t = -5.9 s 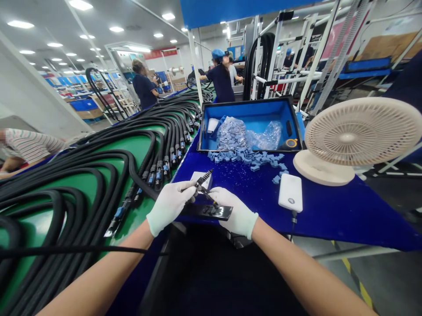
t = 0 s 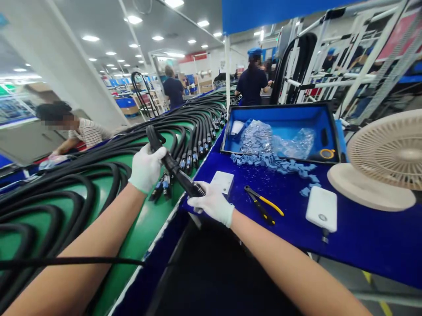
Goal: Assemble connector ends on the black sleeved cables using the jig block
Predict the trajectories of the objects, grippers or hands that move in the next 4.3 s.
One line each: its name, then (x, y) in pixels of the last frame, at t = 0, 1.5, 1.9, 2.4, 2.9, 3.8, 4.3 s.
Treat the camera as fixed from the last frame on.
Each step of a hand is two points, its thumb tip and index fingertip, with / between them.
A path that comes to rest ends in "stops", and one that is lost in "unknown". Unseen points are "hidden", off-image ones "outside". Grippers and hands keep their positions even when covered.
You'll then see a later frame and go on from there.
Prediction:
yellow-handled cutting pliers: (262, 204) (235, 197) (238, 198) (237, 197) (269, 198) stops
black sleeved cable with connector: (171, 165) (238, 199) (234, 199) (242, 197) (244, 192) (241, 182) (220, 157)
left hand: (165, 146)/(162, 143) (227, 187)/(226, 185) (235, 178)/(233, 176) (236, 176)/(234, 171) (240, 197)/(247, 191) (236, 201)/(232, 205) (211, 157)/(209, 155)
right hand: (191, 204)/(190, 190) (238, 210)/(229, 202) (243, 208)/(238, 197) (249, 206)/(245, 203) (244, 207)/(244, 190) (246, 208)/(248, 193) (305, 189)/(302, 187)

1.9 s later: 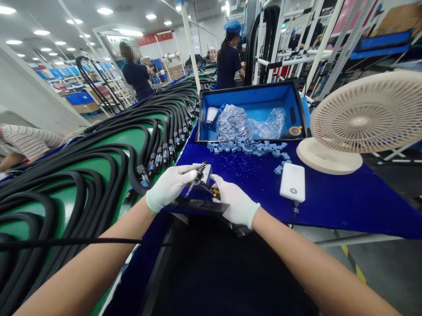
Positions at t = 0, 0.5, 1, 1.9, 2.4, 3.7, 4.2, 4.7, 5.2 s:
yellow-handled cutting pliers: (213, 190) (213, 189) (244, 183) stops
black sleeved cable with connector: (181, 203) (192, 197) (199, 189) (195, 179) (145, 156) (165, 150) (98, 199) (129, 179) (129, 179)
black sleeved cable with connector: hidden hidden hidden hidden hidden hidden hidden (59, 283) (136, 201)
small blue plastic clip: hidden hidden hidden hidden hidden (181, 167) (125, 201) (125, 213) hidden
left hand: (201, 172)/(202, 169) (204, 169)/(204, 164) (209, 191)/(217, 182) (206, 195)/(204, 200) (172, 152)/(171, 151) (187, 150)/(188, 146) (135, 177)/(135, 181) (83, 233)/(85, 235) (136, 202)/(134, 189)
right hand: (217, 200)/(211, 190) (224, 196)/(219, 194) (215, 200)/(215, 182) (217, 200)/(218, 184) (274, 169)/(272, 167) (184, 171)/(195, 171) (188, 173)/(193, 173) (164, 205)/(163, 198) (170, 221)/(164, 218)

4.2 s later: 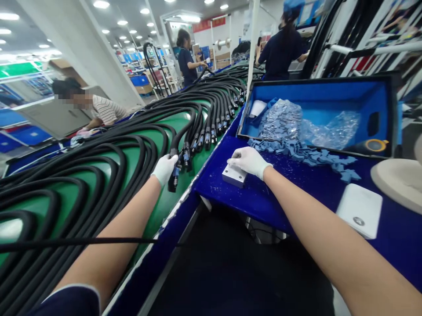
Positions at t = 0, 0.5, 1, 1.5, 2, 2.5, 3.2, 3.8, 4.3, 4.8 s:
yellow-handled cutting pliers: (288, 189) (288, 189) (288, 189) (272, 186) (251, 183) (253, 187) (269, 173) (313, 195) stops
black sleeved cable with connector: (174, 167) (200, 154) (200, 154) (200, 154) (200, 154) (200, 154) hidden hidden hidden hidden
black sleeved cable with connector: hidden (122, 221) (188, 176) (217, 187) (226, 189) (226, 187) (233, 178) (246, 184) (248, 181) (210, 150)
small blue plastic clip: (175, 173) (173, 184) hidden hidden hidden hidden hidden hidden hidden hidden
left hand: (182, 154)/(180, 157) (141, 189)/(140, 190) (186, 177)/(186, 164) (224, 171)/(225, 165) (237, 168)/(237, 164) (246, 163)/(248, 159) (249, 156)/(247, 155) (255, 189)/(263, 189) (251, 195)/(255, 169) (217, 148)/(215, 148)
right hand: (230, 162)/(234, 163) (205, 187)/(203, 180) (210, 203)/(205, 199) (281, 197)/(281, 196) (249, 196)/(237, 190) (251, 194)/(247, 184) (263, 194)/(263, 180) (257, 200)/(261, 168) (257, 203)/(255, 178) (254, 146)/(256, 142)

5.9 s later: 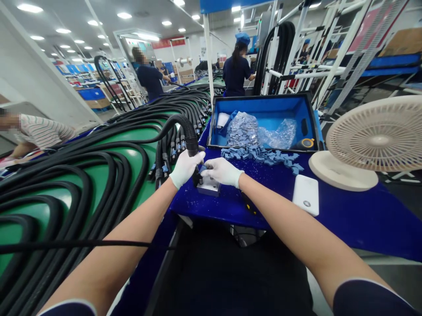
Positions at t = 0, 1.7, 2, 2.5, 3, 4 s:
yellow-handled cutting pliers: (249, 205) (249, 205) (256, 205) (235, 190) (233, 190) hidden
black sleeved cable with connector: (193, 154) (177, 171) stops
black sleeved cable with connector: hidden (146, 170) (191, 206) (196, 198) (204, 199) (206, 192)
small blue plastic clip: (203, 167) (139, 200) hidden hidden hidden hidden
left hand: (205, 154)/(204, 151) (139, 161)/(132, 144) (196, 195)/(200, 191) (205, 179)/(206, 175) (214, 183)/(215, 179) (223, 166)/(222, 163)
right hand: (203, 174)/(208, 176) (179, 212)/(172, 203) (233, 201)/(237, 198) (241, 200)/(233, 198) (228, 203)/(214, 197) unknown

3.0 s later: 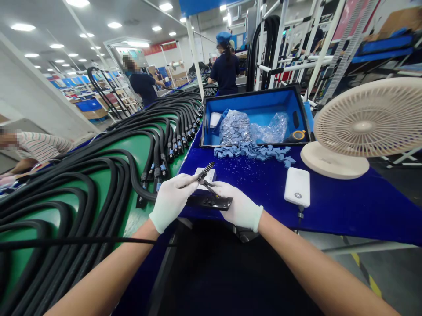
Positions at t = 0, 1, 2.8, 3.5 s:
yellow-handled cutting pliers: (211, 189) hidden (240, 196) (240, 196)
black sleeved cable with connector: (191, 199) (196, 192) (166, 160) (185, 157)
left hand: (199, 183)/(202, 179) (209, 166)/(210, 163) (182, 155)/(182, 153) (196, 154)/(195, 153)

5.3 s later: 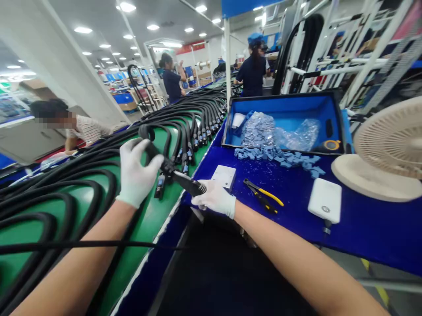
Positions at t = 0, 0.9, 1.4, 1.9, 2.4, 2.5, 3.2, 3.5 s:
yellow-handled cutting pliers: (262, 195) (230, 185) (233, 185) (238, 190) (238, 187) (237, 184) (275, 187) (275, 187)
black sleeved cable with connector: (168, 169) (207, 192) (214, 193) (216, 189) (221, 190) (220, 187) (231, 184) (233, 193)
left hand: (167, 163)/(167, 150) (216, 175)/(216, 172) (221, 177)/(223, 175) (229, 168)/(232, 162) (238, 167)/(239, 163) (237, 166)/(238, 162) (240, 190)/(248, 188) (240, 196)/(249, 195)
right hand: (193, 206)/(195, 197) (233, 197)/(219, 193) (235, 202)/(222, 191) (237, 197)/(235, 192) (238, 192)/(238, 193) (238, 193)/(236, 191) (246, 202)/(247, 185) (244, 209)/(243, 187)

